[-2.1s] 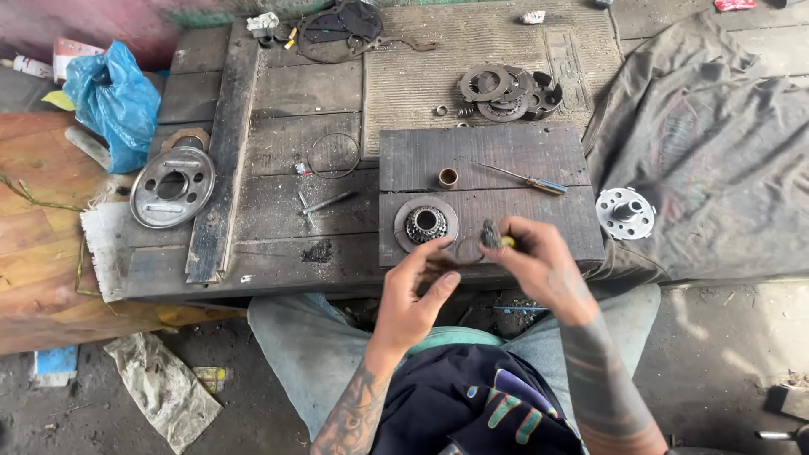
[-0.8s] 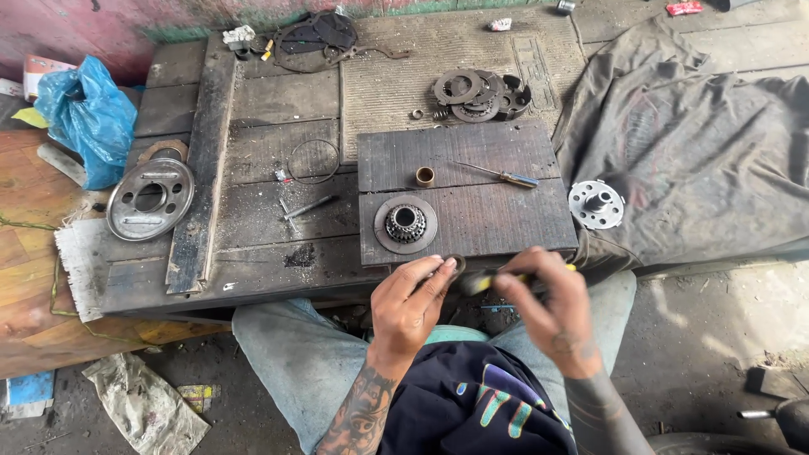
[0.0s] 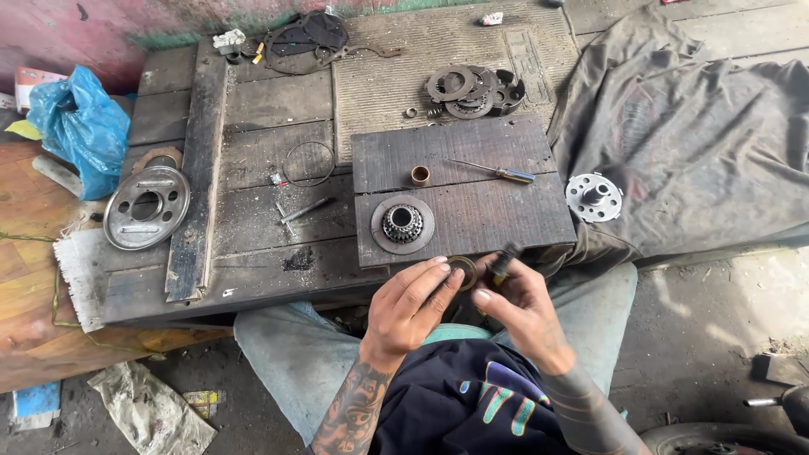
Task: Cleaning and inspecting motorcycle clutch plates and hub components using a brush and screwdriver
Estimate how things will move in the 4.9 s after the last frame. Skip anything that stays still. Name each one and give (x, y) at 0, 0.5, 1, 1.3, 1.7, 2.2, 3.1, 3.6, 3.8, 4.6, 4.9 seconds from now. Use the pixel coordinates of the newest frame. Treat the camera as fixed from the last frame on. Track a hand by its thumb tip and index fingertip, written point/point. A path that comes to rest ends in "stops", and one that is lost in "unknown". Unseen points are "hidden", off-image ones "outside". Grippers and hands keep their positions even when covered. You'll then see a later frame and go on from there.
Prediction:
yellow-handled brush: (498, 274) (490, 293) (518, 268) (516, 264) (496, 286) (505, 267) (517, 250) (531, 256) (532, 270) (526, 275) (504, 266)
thin brass ring: (461, 273) (452, 289) (442, 289) (435, 292) (445, 293) (452, 282) (444, 268) (458, 275) (464, 279) (469, 282) (469, 286)
left hand: (451, 275)/(464, 274) (472, 313)/(454, 265) (464, 311)/(438, 274) (459, 316)/(434, 272) (458, 325)/(442, 273) (466, 305)/(452, 262) (438, 278)/(444, 283) (450, 288)/(455, 287) (451, 286)/(455, 290) (458, 286)/(457, 294) (460, 281)/(459, 297)
right hand: (475, 297)/(471, 282) (468, 294)/(470, 298) (491, 273)/(494, 266) (497, 270)/(498, 261) (479, 299)/(483, 284) (480, 271)/(483, 265) (481, 257)/(487, 256) (494, 277)/(502, 265) (505, 297)/(510, 282) (497, 301)/(501, 285) (491, 288)/(487, 279)

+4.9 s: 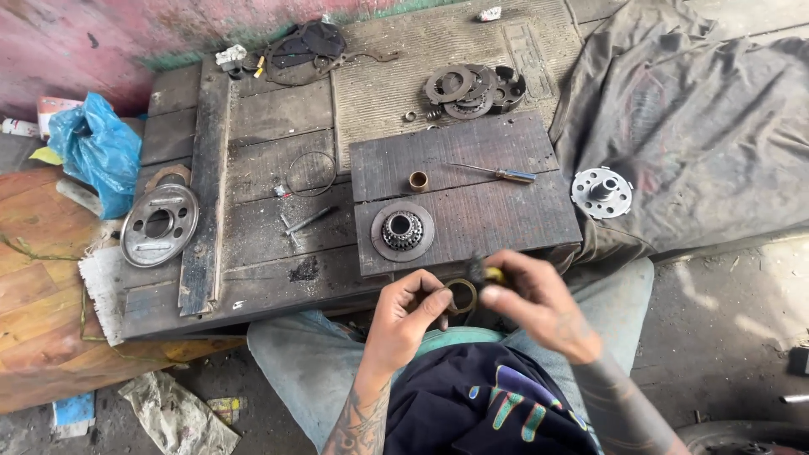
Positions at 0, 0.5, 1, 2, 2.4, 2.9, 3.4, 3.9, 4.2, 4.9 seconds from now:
yellow-handled brush: (496, 274) (499, 277) (563, 247) (495, 281) (495, 294) (507, 289) (496, 291) (575, 242) (531, 270) (522, 274)
thin brass ring: (460, 296) (459, 275) (454, 283) (450, 290) (444, 298) (453, 294) (433, 284) (454, 300) (459, 302) (448, 302)
left hand: (450, 292)/(451, 307) (448, 286)/(458, 288) (444, 292)/(441, 296) (435, 291)/(442, 293) (441, 303)/(452, 308) (419, 316)/(412, 275) (426, 297)/(437, 300) (446, 311)/(446, 325) (458, 311)/(453, 327) (442, 309)/(437, 324)
right hand: (483, 297)/(479, 288) (476, 272)/(477, 283) (515, 248)/(527, 240) (500, 296)/(469, 281) (467, 306)/(468, 303) (475, 302)/(477, 294) (488, 298)/(483, 286) (515, 273)/(528, 271) (500, 294)/(504, 286) (489, 296)/(500, 295)

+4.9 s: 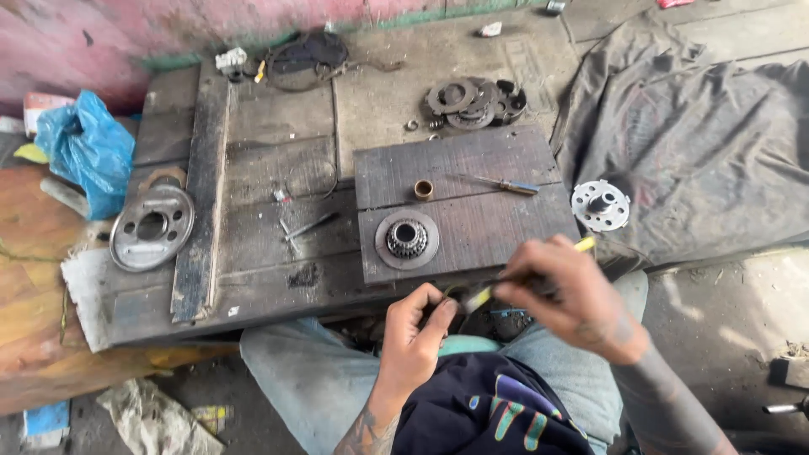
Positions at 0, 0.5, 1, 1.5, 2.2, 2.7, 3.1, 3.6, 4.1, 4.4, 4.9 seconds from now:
yellow-handled brush: (528, 274) (498, 218) stops
thin brass ring: (458, 301) (373, 273) (431, 293) hidden hidden hidden hidden hidden hidden hidden hidden
left hand: (452, 308)/(446, 323) (367, 282)/(379, 289) (424, 292)/(434, 291) (484, 304)/(488, 285) (421, 275)/(424, 261) (392, 272)/(395, 263) (392, 271)/(394, 261) (388, 270)/(391, 259) (391, 265)/(394, 257) (385, 263)/(389, 254) (426, 263)/(389, 224)
right hand: (500, 295)/(512, 294) (467, 223)/(470, 214) (439, 304)/(439, 263) (630, 190)/(626, 178) (628, 188)/(618, 175) (633, 187)/(629, 177) (624, 198)/(634, 179) (615, 203)/(633, 186) (610, 207)/(630, 181) (618, 208)/(639, 196) (508, 220)/(510, 187)

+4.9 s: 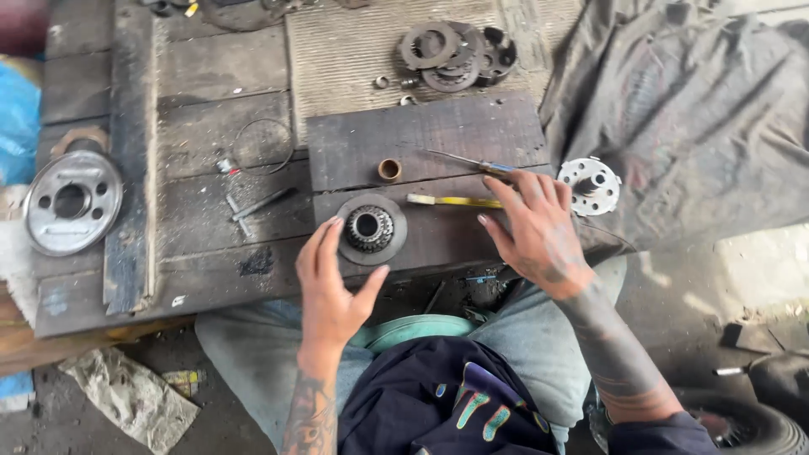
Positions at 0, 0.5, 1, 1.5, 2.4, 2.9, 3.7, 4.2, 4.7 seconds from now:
yellow-handled brush: (468, 201) (430, 244) (428, 229) (455, 264) (484, 217) (483, 220) (442, 255) (407, 319) (437, 273)
round clutch hub with gear: (370, 229) (373, 228) (376, 222) (389, 223) (368, 275) (396, 301) (365, 296) (383, 298) (392, 292)
left hand: (387, 268)/(342, 225) (380, 245)/(350, 215) (389, 239)/(357, 212) (385, 243)/(385, 199) (342, 277)/(353, 281) (348, 289)/(358, 288) (352, 291)/(360, 283) (361, 287)/(365, 274) (363, 284)/(364, 268)
right hand: (483, 217)/(486, 180) (443, 269)/(426, 238) (438, 252)/(424, 220) (459, 280)/(448, 269) (481, 249)/(464, 229) (474, 254)/(464, 249) (439, 292)/(420, 280) (389, 351)/(377, 343) (415, 308)/(406, 298)

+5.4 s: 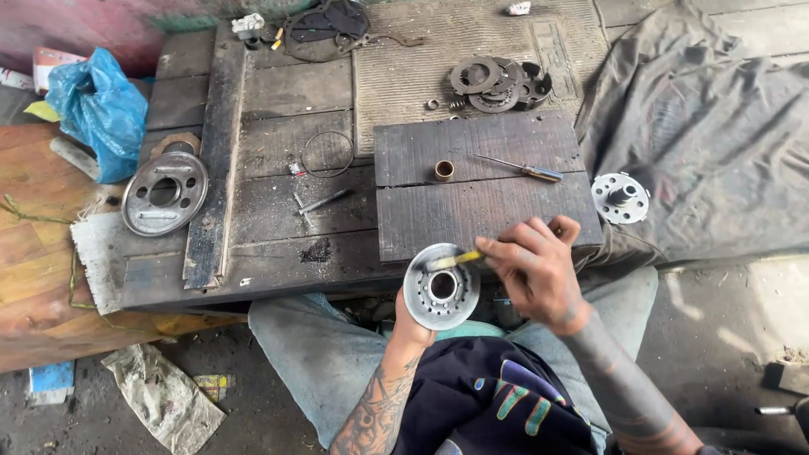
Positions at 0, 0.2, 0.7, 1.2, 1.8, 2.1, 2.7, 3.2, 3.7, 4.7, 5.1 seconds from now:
yellow-handled brush: (487, 253) (495, 252) (499, 251) (497, 267) (509, 250) (509, 248) (476, 293) (481, 275) (486, 261) (495, 258) (506, 272)
round clutch hub with gear: (442, 286) (445, 287) (445, 283) (449, 279) (462, 283) (466, 287) (468, 300) (464, 296) (461, 299) (455, 282) (443, 281)
left hand: (419, 265)/(415, 247) (419, 264)/(416, 245) (428, 268)/(422, 245) (420, 276)/(424, 248) (455, 292)/(438, 261) (450, 286)/(433, 256) (443, 280)/(428, 252) (442, 276)/(430, 249) (444, 279)/(437, 253) (443, 280)/(441, 255) (409, 278)/(422, 249)
right hand: (488, 255)/(472, 246) (495, 254)/(482, 246) (498, 256)/(488, 246) (492, 270)/(482, 260) (504, 258)/(494, 242) (499, 255)/(494, 242) (468, 310)/(463, 290) (464, 292)/(462, 279) (475, 275)/(483, 268) (479, 267)/(486, 260) (485, 284)/(492, 272)

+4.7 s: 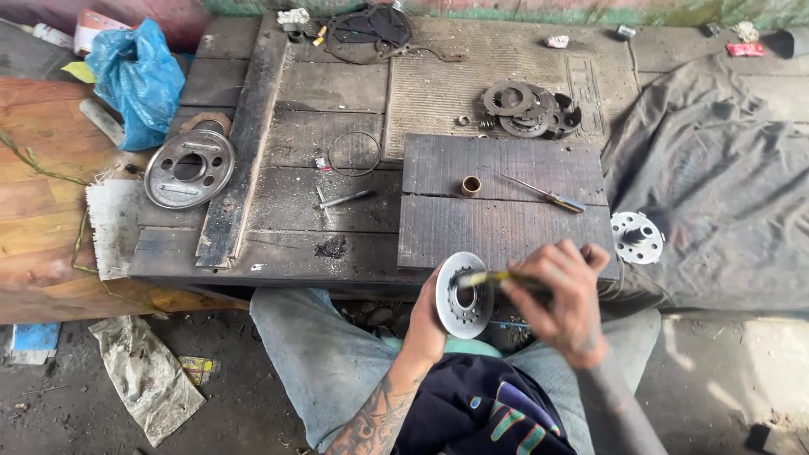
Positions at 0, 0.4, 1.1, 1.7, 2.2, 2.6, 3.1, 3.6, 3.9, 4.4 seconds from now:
yellow-handled brush: (513, 274) (523, 290) (518, 275) (511, 279) (504, 293) (512, 278) (504, 286) (497, 288) (504, 281) (511, 279)
round clutch hub with gear: (464, 294) (452, 291) (448, 298) (451, 306) stops
left hand: (452, 291)/(453, 265) (419, 285)/(435, 257) (422, 285)/(428, 270) (436, 279)/(438, 282) (444, 291)/(446, 292) (434, 280)/(442, 284) (441, 281)/(447, 286) (439, 290)/(431, 293) (434, 294)/(429, 292) (443, 294)/(440, 292)
right hand: (497, 282)/(504, 275) (500, 300)/(508, 288) (496, 290)/(504, 288) (491, 283)/(502, 281) (484, 302)/(498, 302) (492, 285)/(505, 281) (483, 294)/(495, 294) (477, 293)/(487, 291) (484, 288)/(495, 286) (493, 287)/(502, 281)

